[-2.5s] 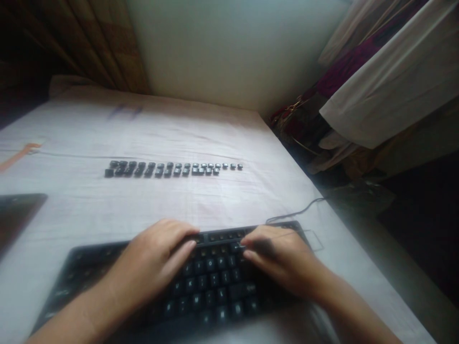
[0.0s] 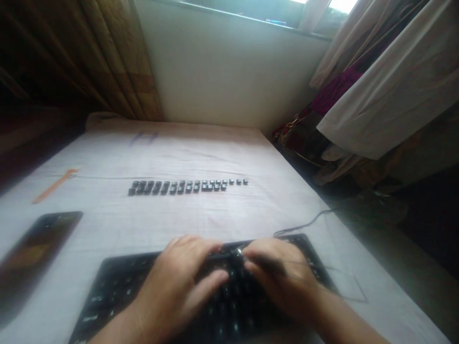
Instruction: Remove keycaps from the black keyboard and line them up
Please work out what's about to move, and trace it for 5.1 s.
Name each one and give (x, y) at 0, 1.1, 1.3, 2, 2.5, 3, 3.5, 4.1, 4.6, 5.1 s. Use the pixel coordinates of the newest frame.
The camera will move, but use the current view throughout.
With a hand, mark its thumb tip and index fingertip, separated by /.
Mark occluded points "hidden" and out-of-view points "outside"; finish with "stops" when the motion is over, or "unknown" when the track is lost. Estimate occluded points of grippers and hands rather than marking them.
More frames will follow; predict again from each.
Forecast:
wire keycap puller with black handle: (271, 265) (258, 273) (259, 275) (269, 240) (248, 250) (246, 252) (248, 258) (252, 264) (256, 284) (255, 263)
wide black keycap: (235, 254) (223, 256) (222, 257) (223, 250) (226, 251) (226, 253) (225, 256) stops
left hand: (220, 272)/(221, 252) (216, 265)/(217, 261) (216, 266)/(217, 263) (214, 262)/(214, 258) (211, 262)/(216, 256) (213, 266)/(219, 262) (213, 266)/(219, 261) stops
right hand: (250, 262)/(246, 261) (235, 262)/(230, 267) (236, 262)/(230, 267) (254, 240)/(247, 246) (239, 256)/(232, 245) (236, 256)/(233, 255) (237, 259)/(234, 256) (240, 258)/(239, 268) (249, 261)/(238, 271) (240, 261)/(239, 261)

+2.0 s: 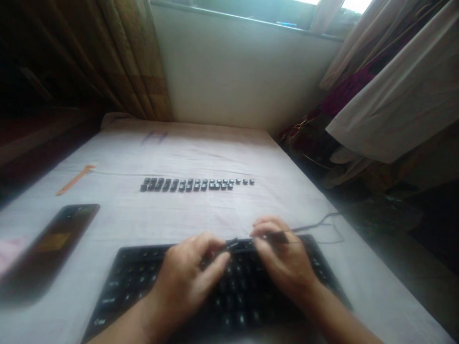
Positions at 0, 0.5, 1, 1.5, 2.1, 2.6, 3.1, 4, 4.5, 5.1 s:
wire keycap puller with black handle: (277, 237) (255, 245) (254, 246) (256, 252) (259, 259) (263, 277) (262, 257) (266, 263) stops
wide black keycap: (231, 245) (234, 246) (235, 247) (234, 250) (235, 250) (236, 252) (235, 253) (237, 255) (238, 254) (235, 251)
right hand: (262, 236)/(255, 241) (247, 251)/(240, 240) (244, 250)/(241, 249) (245, 253)/(242, 250) (248, 252)/(247, 261) (257, 255)/(246, 264) (248, 254)/(247, 254) (252, 255)/(248, 263) (252, 256)/(247, 263) (249, 255)/(245, 253)

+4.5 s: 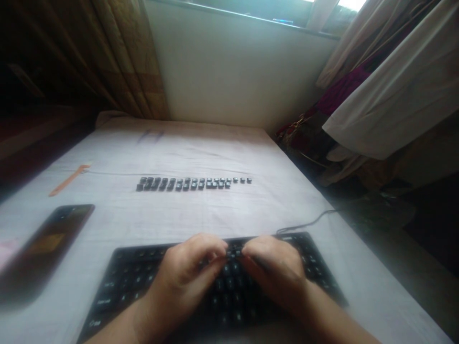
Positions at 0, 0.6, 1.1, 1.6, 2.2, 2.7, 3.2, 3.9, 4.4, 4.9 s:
wire keycap puller with black handle: (262, 261) (259, 261) (258, 261) (256, 235) (251, 182) (242, 177) (241, 178) (250, 176) (312, 203) (326, 211)
wide black keycap: (234, 253) (231, 249) (231, 249) (232, 241) (241, 188) (235, 183) (235, 185) stops
left hand: (218, 260)/(224, 256) (222, 257)/(221, 254) (222, 258)/(221, 255) (215, 246)/(216, 237) (212, 241)/(215, 237) (214, 243)/(217, 242) (214, 244)/(218, 242) (213, 243)/(217, 241) (223, 239)/(229, 235) (245, 198)/(244, 191)
right hand: (248, 255)/(244, 261) (245, 254)/(241, 252) (246, 255)/(241, 251) (243, 245)/(241, 239) (248, 190)/(245, 187) (240, 185)/(237, 183) (241, 186)/(238, 184) (246, 183)/(246, 185) (298, 206)/(286, 211) (305, 210)/(296, 217)

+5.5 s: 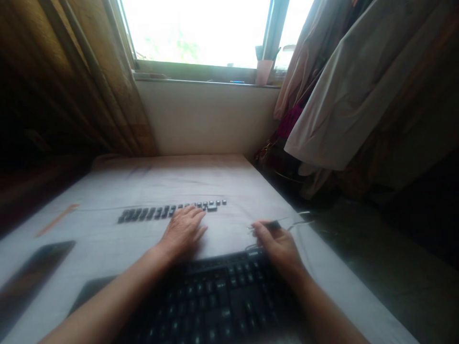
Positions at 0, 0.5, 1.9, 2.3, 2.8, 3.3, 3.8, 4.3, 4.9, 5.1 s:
wire keycap puller with black handle: (272, 226) (251, 237) (218, 259) (214, 262) (214, 261) (213, 262) (226, 244) (225, 247) (221, 256) (231, 250)
small black keycap: hidden hidden (207, 276) (204, 273) (204, 273) (203, 273) (206, 263) (206, 261) (202, 264) (201, 266)
black keyboard: (192, 295) (181, 305) (150, 306) stops
left hand: (204, 226)/(206, 216) outside/(203, 263) outside/(181, 277) outside/(181, 279) outside/(179, 279) outside/(180, 278) outside/(179, 279) (178, 314)/(190, 266) (203, 275)/(205, 274) (202, 272)/(202, 268)
right hand: (255, 222)/(253, 228) (239, 247)/(242, 248) (208, 268)/(206, 271) (205, 271)/(204, 275) (205, 269)/(205, 274) (205, 267)/(205, 273) (215, 254)/(213, 260) (214, 254)/(213, 260) (212, 260)/(204, 260) (223, 250)/(216, 250)

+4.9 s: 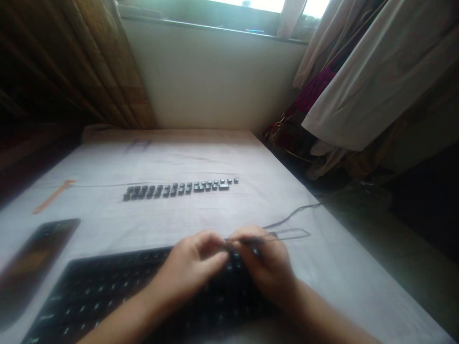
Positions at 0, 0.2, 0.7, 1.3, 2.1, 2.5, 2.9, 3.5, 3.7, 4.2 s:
wire keycap puller with black handle: (251, 239) (261, 233) (252, 262) (254, 207) (226, 218) (226, 220) (232, 206) (239, 191) (239, 190) (245, 189)
small black keycap: (228, 246) (224, 247) (222, 242) (211, 215) (212, 215) (211, 215) (219, 200) (231, 186) stops
left hand: (227, 255)/(228, 254) (226, 252)/(224, 248) (222, 245)/(226, 243) (213, 228)/(213, 235) (191, 211)/(191, 215) (192, 212)/(192, 215) (195, 212)/(193, 217) (199, 214)/(196, 221) stops
right hand: (240, 243)/(233, 243) (250, 232)/(244, 232) (227, 246)/(226, 244) (240, 205)/(238, 209) (216, 219)/(214, 217) (218, 219)/(213, 216) (224, 203)/(221, 201) (235, 188)/(232, 185) stops

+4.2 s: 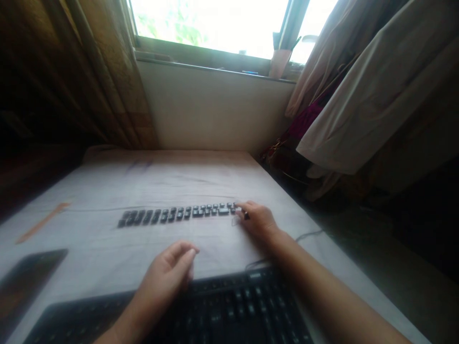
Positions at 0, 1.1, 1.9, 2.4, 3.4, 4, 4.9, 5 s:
wire keycap puller with black handle: (246, 215) (249, 252) (244, 285) (249, 284) (261, 274) (259, 329) (267, 292) (273, 257)
small black keycap: hidden (246, 282) (241, 295) (241, 294) (243, 285) (227, 301) (237, 267) (247, 236)
left hand: (199, 250)/(196, 256) (212, 284)/(219, 282) (210, 284)/(216, 282) (211, 287)/(217, 282) (231, 313)/(230, 284) (229, 303)/(230, 303) (223, 289)/(226, 267) (218, 285)/(222, 265)
right hand: (238, 212)/(235, 207) (244, 273)/(246, 282) (239, 289)/(240, 301) (242, 289)/(238, 296) (251, 281)/(245, 290) (238, 314)/(229, 312) (248, 270)/(240, 262) (254, 241)/(247, 235)

